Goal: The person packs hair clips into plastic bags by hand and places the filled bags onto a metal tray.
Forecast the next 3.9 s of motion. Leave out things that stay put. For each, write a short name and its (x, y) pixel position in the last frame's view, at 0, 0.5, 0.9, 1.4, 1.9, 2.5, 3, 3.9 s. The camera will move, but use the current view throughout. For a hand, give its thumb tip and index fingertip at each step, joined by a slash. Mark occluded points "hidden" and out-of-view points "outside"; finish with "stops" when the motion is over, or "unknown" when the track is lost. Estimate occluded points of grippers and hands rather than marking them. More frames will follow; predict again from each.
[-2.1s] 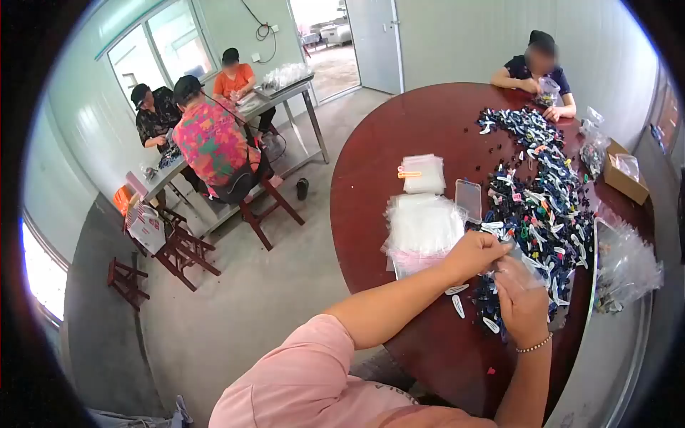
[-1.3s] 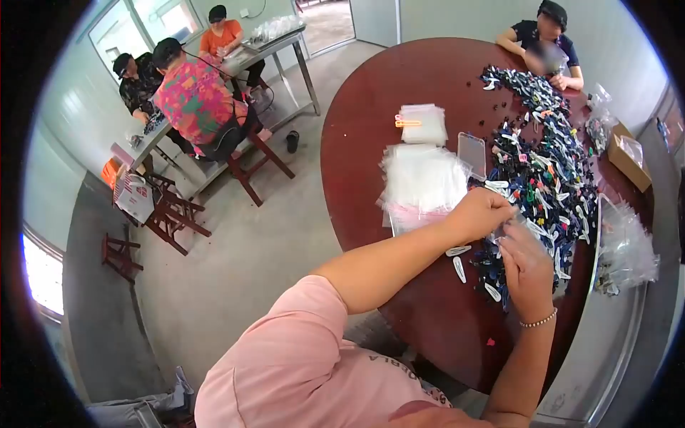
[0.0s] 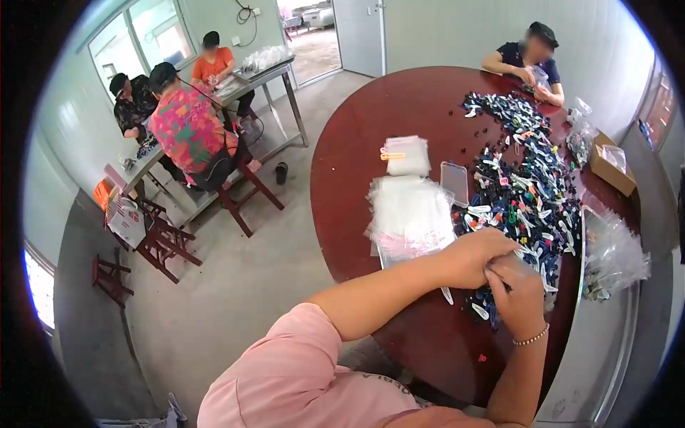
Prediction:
small clear plastic bag: (513, 266) (515, 273) (510, 274) (511, 275) (508, 262) (504, 238) (500, 212) (503, 221)
left hand: (492, 272)/(516, 247) (489, 283)/(516, 256) (489, 282)/(514, 260) (494, 280)/(512, 263) (496, 275)/(504, 259) (505, 253)/(506, 239) (500, 237)/(497, 224) (502, 243)/(500, 230)
right hand: (494, 273)/(494, 269) (490, 278)/(490, 272) (489, 279)/(488, 276) (492, 275)/(489, 271) (496, 270)/(497, 260) (471, 168)/(506, 101) (516, 312)/(525, 285) (484, 283)/(488, 275)

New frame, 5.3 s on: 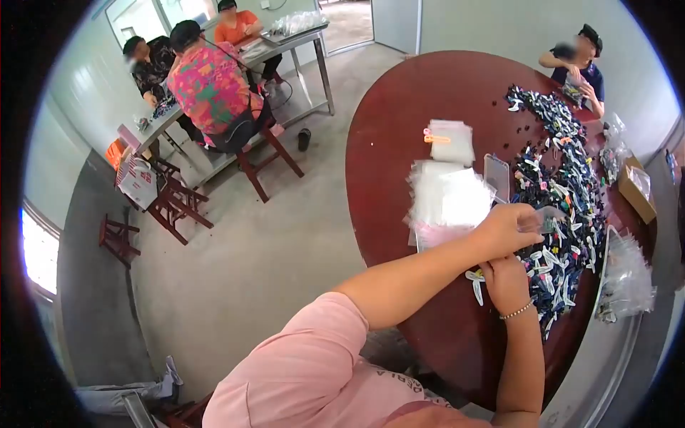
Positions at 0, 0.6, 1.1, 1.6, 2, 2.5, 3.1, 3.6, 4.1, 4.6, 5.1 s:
small clear plastic bag: (544, 219) (543, 236) (543, 245) (539, 213) (542, 219) (537, 210) (540, 216) (536, 212) (539, 215) (540, 218) (546, 249)
white snap hair clip: (477, 292) (477, 292) (477, 292) (477, 292) (477, 292) (477, 292) (477, 292) (477, 292) (477, 292) (475, 288) (546, 258)
white snap hair clip: (474, 276) (474, 276) (474, 276) (474, 276) (474, 276) (474, 276) hidden hidden (479, 279) (472, 285) (541, 255)
hair clip with yellow ornament: (478, 273) (478, 273) (499, 265) (522, 257) (541, 248) hidden hidden hidden hidden hidden hidden
left hand: (537, 241)/(535, 227) (536, 262)/(540, 246) (533, 278)/(543, 263) (539, 241)/(537, 232) (539, 248)/(539, 238) (539, 242)/(537, 231) (539, 241)/(538, 231) (536, 240)/(532, 229) (538, 241)/(536, 231) (538, 245)/(536, 233) (537, 276)/(544, 261)
right hand: (482, 263)/(485, 252) (564, 263)/(571, 255) (563, 262)/(568, 251) (489, 279)/(484, 273) (547, 259)/(556, 257) (501, 285)/(508, 277) (493, 283)/(488, 279) (480, 279)/(482, 276) (481, 296)/(481, 280) (483, 291)/(487, 288) (561, 261)/(567, 251)

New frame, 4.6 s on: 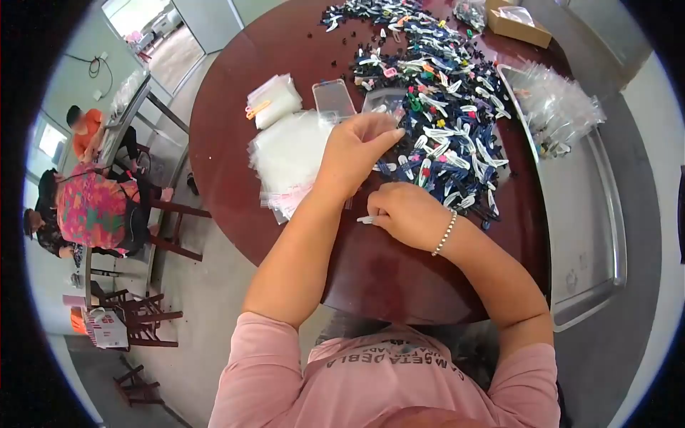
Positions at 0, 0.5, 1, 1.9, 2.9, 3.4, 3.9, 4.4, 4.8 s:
small clear plastic bag: (383, 106) (408, 133) (435, 115) (547, 125) hidden hidden hidden hidden hidden
small clear plastic bag: hidden hidden hidden hidden hidden hidden (400, 113) (402, 129) (388, 131)
white snap hair clip: (366, 220) (406, 144) hidden hidden hidden hidden hidden hidden hidden
white snap hair clip: (366, 218) (406, 142) hidden hidden hidden hidden hidden hidden hidden
left hand: (399, 134)/(394, 123) (423, 165)/(423, 145) (425, 162)/(423, 143) (420, 159)/(419, 148) (356, 103)/(360, 106) (358, 105)/(358, 104) (392, 126)/(396, 127) (392, 127)/(389, 141) (382, 123)/(377, 140)
right hand: (378, 218)/(380, 212) (434, 133)/(431, 118) (456, 120)/(455, 117) (556, 128)/(555, 134) (351, 162)/(337, 137) (356, 152)/(358, 148) (420, 140)/(414, 128) (444, 130)/(437, 106) (398, 162)/(397, 133)

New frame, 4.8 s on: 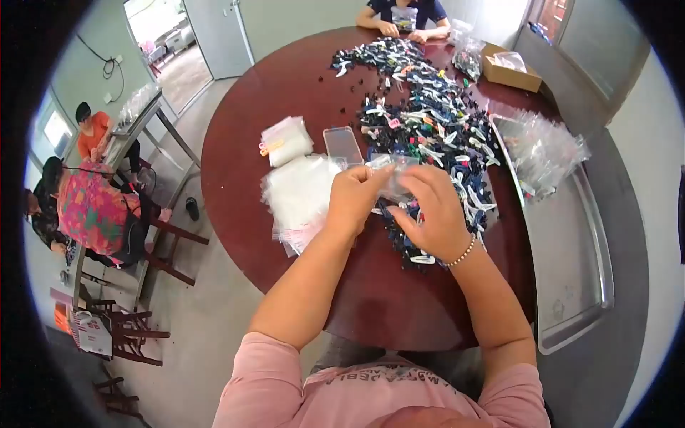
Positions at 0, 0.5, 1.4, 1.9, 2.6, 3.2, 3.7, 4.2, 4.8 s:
small clear plastic bag: (394, 180) (418, 171) (415, 184) (429, 181) (429, 185) (421, 197) (417, 189) (420, 197) (415, 192)
left hand: (388, 172)/(383, 187) (407, 177)/(381, 149) (408, 197)/(404, 199) (407, 208)/(409, 205) (405, 210)/(410, 188) (408, 226)/(416, 194) (419, 216)/(413, 200) stops
right hand: (401, 207)/(403, 183) (437, 176)/(436, 171) (423, 192)/(426, 174) (426, 199)/(428, 189) (416, 206)/(412, 195) (402, 227)/(399, 215) (481, 174)/(484, 160) (474, 170)/(476, 157) (483, 159)/(482, 154)

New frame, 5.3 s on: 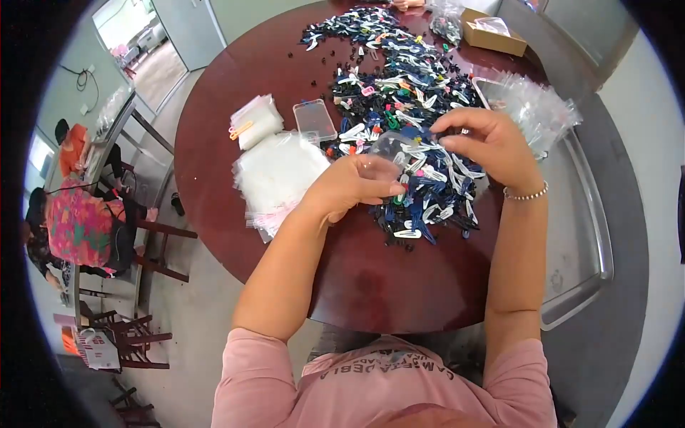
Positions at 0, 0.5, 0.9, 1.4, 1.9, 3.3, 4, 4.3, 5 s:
small clear plastic bag: (387, 156) (394, 170) (390, 154) (386, 149) (392, 158) (529, 152) hidden hidden hidden
navy blue hair clip: (424, 135) (392, 161) hidden hidden hidden hidden hidden hidden hidden
dark hair clip with pink ornament: hidden hidden (463, 138) (464, 137) (405, 133) hidden hidden hidden hidden
left hand: (399, 189)/(394, 172) (404, 204)/(406, 187) (403, 189)/(401, 176) (401, 184)/(399, 173) (406, 190)/(404, 177) (404, 175)/(406, 174) (405, 172)/(400, 164) (411, 194)/(405, 188) (371, 156)/(373, 137)
right hand: (447, 139)/(439, 125) (414, 163)/(402, 148) (454, 115)/(450, 111) (470, 136)/(473, 135) (416, 135)/(415, 121) (535, 156)/(538, 161) (449, 141)/(447, 132) (322, 195)/(317, 175) (344, 147)/(341, 144)

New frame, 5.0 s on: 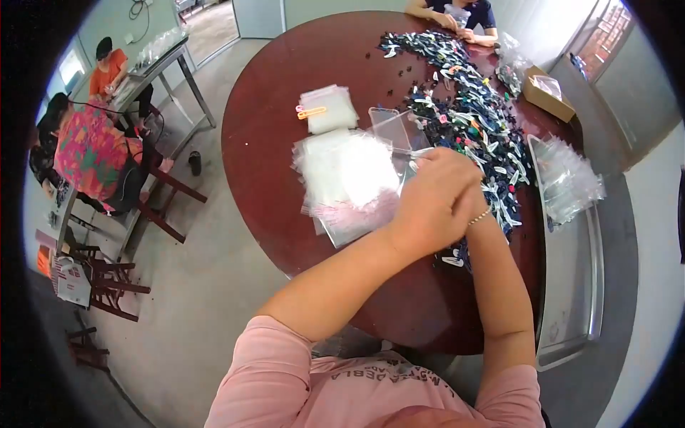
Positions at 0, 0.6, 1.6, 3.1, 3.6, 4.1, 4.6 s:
small clear plastic bag: (401, 136) (482, 188) (481, 188) (491, 225) (491, 229) (483, 225) (500, 258)
left hand: (470, 188)/(480, 174) (464, 199)/(460, 202) (460, 204)/(461, 196) (459, 238)/(486, 214) (466, 247)/(487, 225) (472, 238)/(476, 223) (478, 258)/(493, 238)
right hand: (424, 167)/(421, 163) (488, 194)/(490, 173) (483, 202)/(485, 193) (469, 251)/(467, 243) (472, 254)/(472, 241) (526, 217)/(524, 211) (415, 116)/(420, 92)

